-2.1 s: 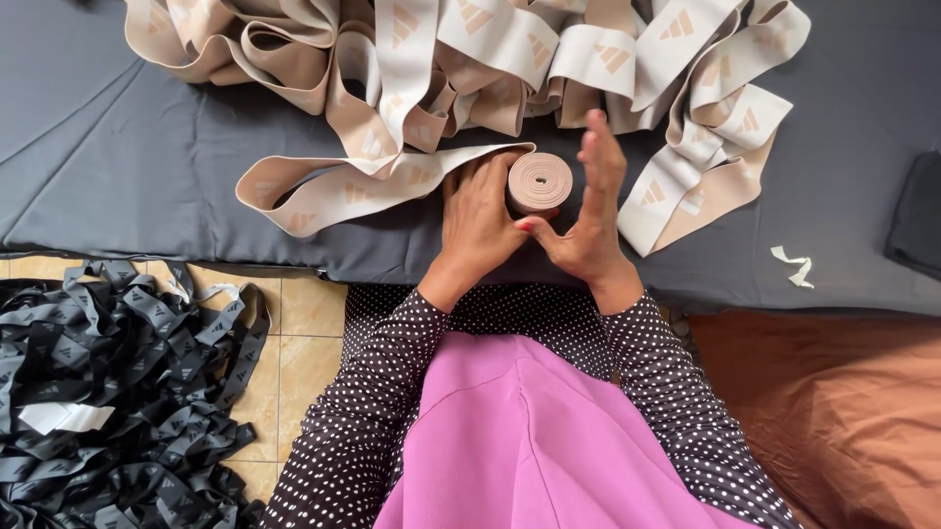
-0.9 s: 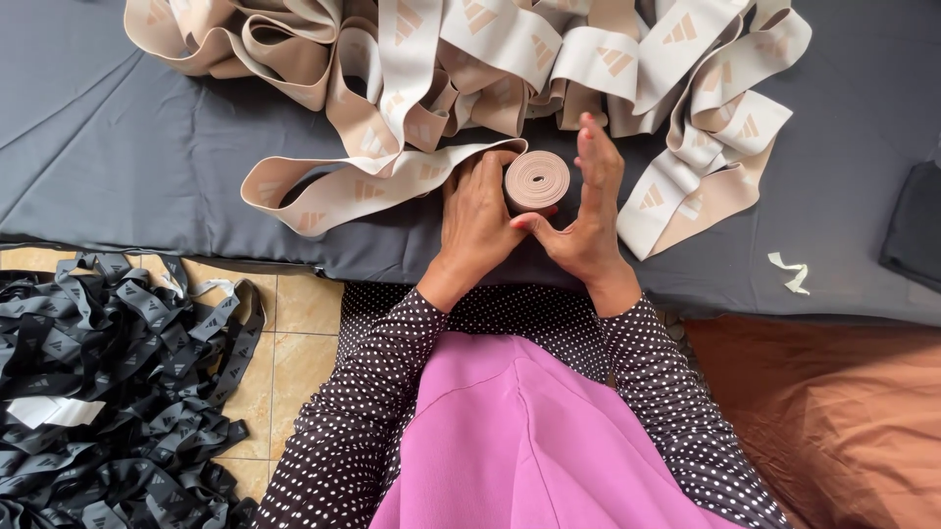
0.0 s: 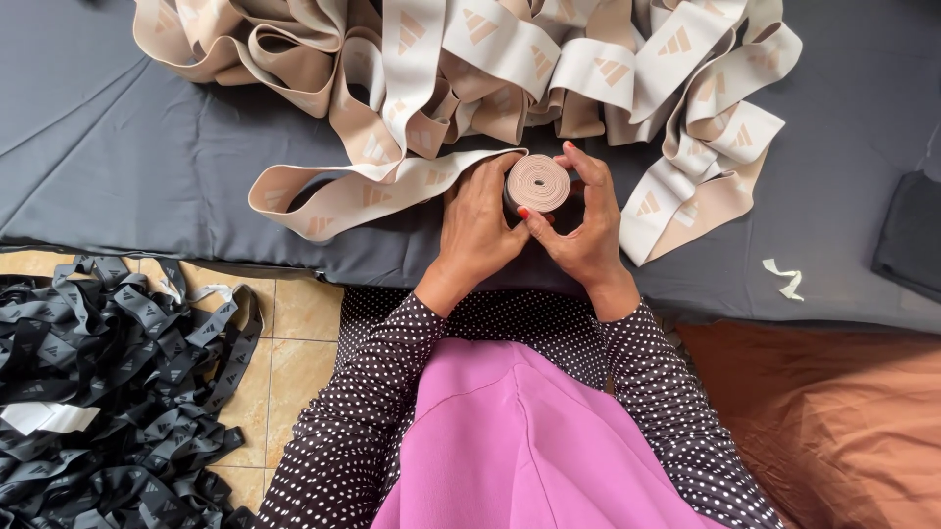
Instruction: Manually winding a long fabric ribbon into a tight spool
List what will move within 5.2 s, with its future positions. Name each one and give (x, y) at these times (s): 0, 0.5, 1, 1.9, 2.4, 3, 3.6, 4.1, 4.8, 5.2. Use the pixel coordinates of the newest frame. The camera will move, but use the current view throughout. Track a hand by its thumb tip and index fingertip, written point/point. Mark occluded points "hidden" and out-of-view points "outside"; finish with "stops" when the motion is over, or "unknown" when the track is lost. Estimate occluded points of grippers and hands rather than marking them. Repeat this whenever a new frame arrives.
right hand: (521, 206)/(572, 144) (512, 210)/(574, 143) (511, 218)/(576, 143) (509, 220)/(532, 160) (512, 215)/(550, 151) (519, 212)/(552, 155) (523, 209)/(556, 152) (511, 220)/(527, 166) (518, 211)/(550, 160) (510, 216)/(552, 157)

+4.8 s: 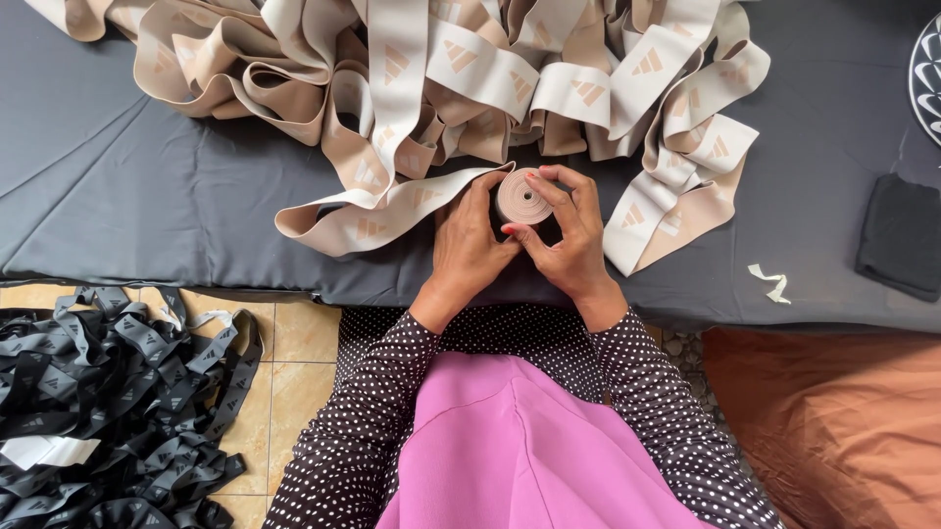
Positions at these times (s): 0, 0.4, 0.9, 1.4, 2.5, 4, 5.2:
right hand: (504, 224)/(532, 175) (497, 230)/(534, 172) (506, 223)/(528, 183) (493, 247)/(503, 183) (503, 238)/(543, 168) (497, 230)/(538, 165) (497, 226)/(543, 160)

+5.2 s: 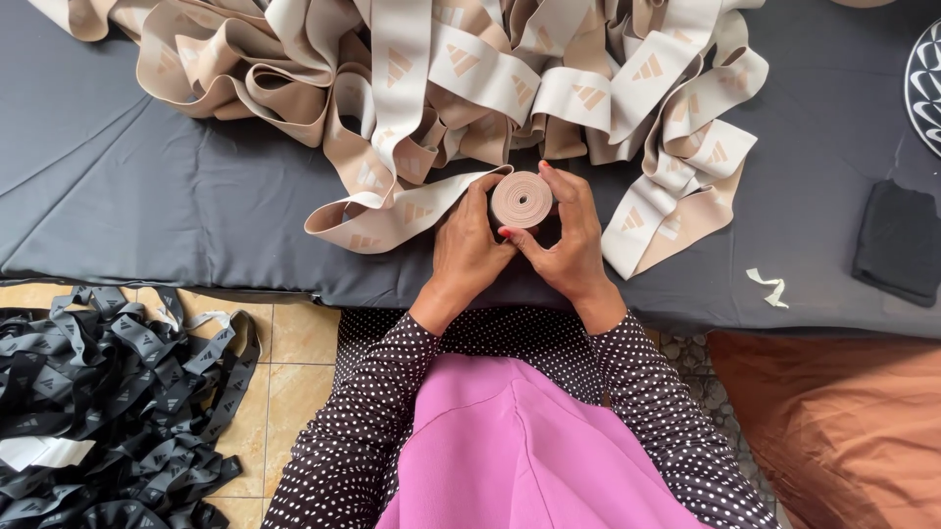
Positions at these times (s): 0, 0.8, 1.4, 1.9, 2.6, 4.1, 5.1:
right hand: (499, 228)/(545, 162) (495, 243)/(498, 187) (504, 229)/(544, 171) (494, 241)/(508, 177) (505, 231)/(535, 176) (499, 238)/(508, 185) (495, 239)/(509, 185)

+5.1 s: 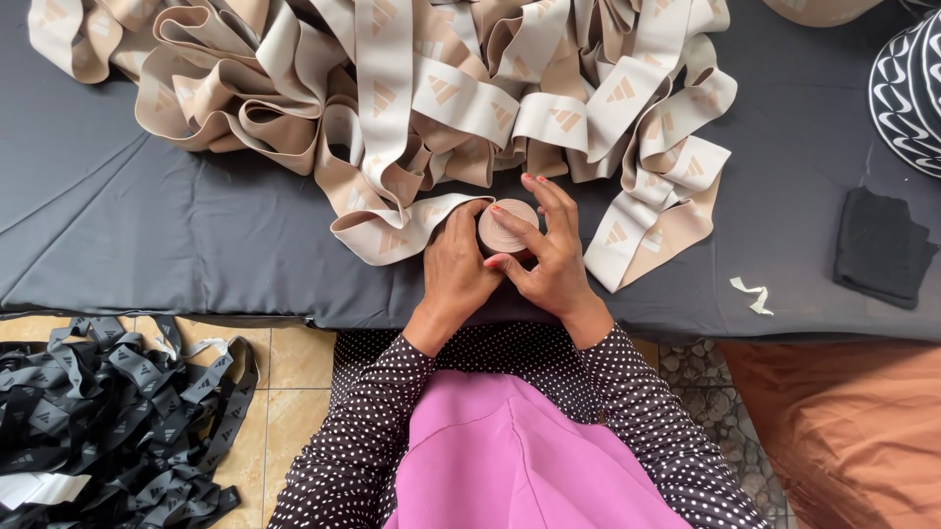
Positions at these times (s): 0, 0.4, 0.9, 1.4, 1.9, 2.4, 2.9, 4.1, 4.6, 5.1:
right hand: (482, 257)/(493, 205) (486, 249)/(499, 207) (487, 255)/(505, 199) (483, 266)/(509, 197) (492, 243)/(521, 193) (484, 263)/(490, 203) (490, 243)/(524, 184) (483, 249)/(527, 182) (496, 251)/(525, 187) (480, 259)/(491, 204)

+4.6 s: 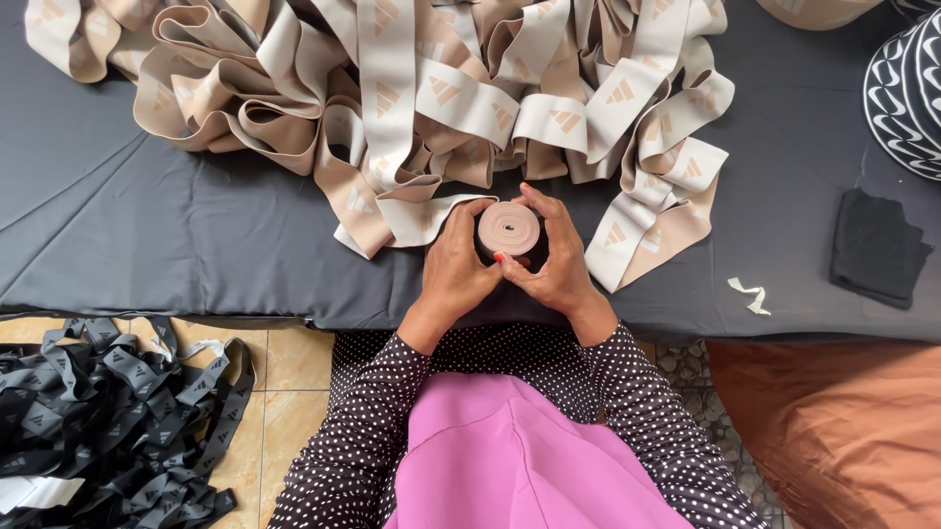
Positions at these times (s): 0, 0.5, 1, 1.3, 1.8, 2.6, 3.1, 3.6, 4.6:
beige ribbon spool: (509, 229) (502, 223) (501, 218) (514, 207) (523, 212) (516, 221) stops
right hand: (497, 251)/(527, 187) (482, 258)/(493, 204) (486, 248)/(530, 184) (508, 230)/(536, 182) (499, 236)/(547, 176) (502, 243)/(534, 182) (501, 248)/(529, 183) (483, 267)/(523, 191) (496, 246)/(527, 186)

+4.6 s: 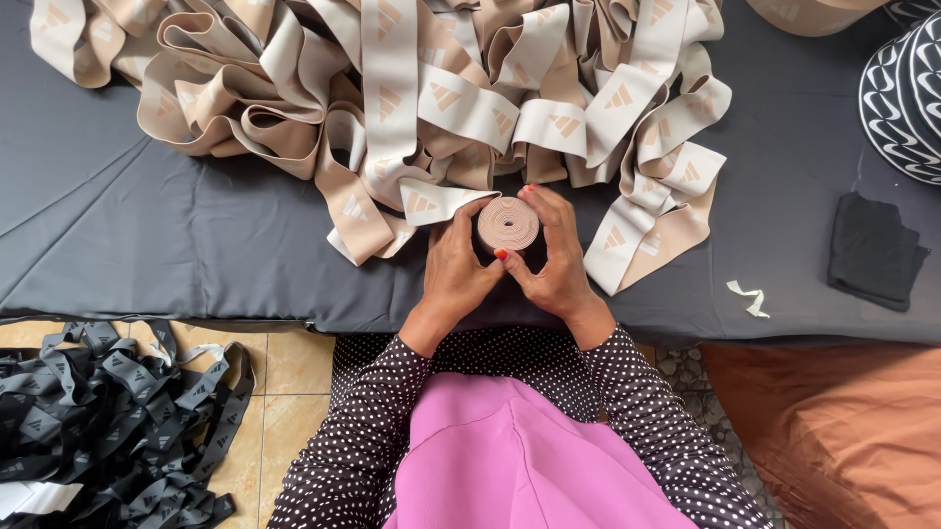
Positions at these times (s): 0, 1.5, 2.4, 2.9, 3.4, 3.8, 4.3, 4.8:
right hand: (495, 249)/(526, 190) (487, 266)/(511, 191) (488, 259)/(530, 188) (479, 265)/(529, 184) (493, 252)/(530, 191) (490, 269)/(502, 191) (487, 253)/(537, 186) (493, 252)/(533, 187)

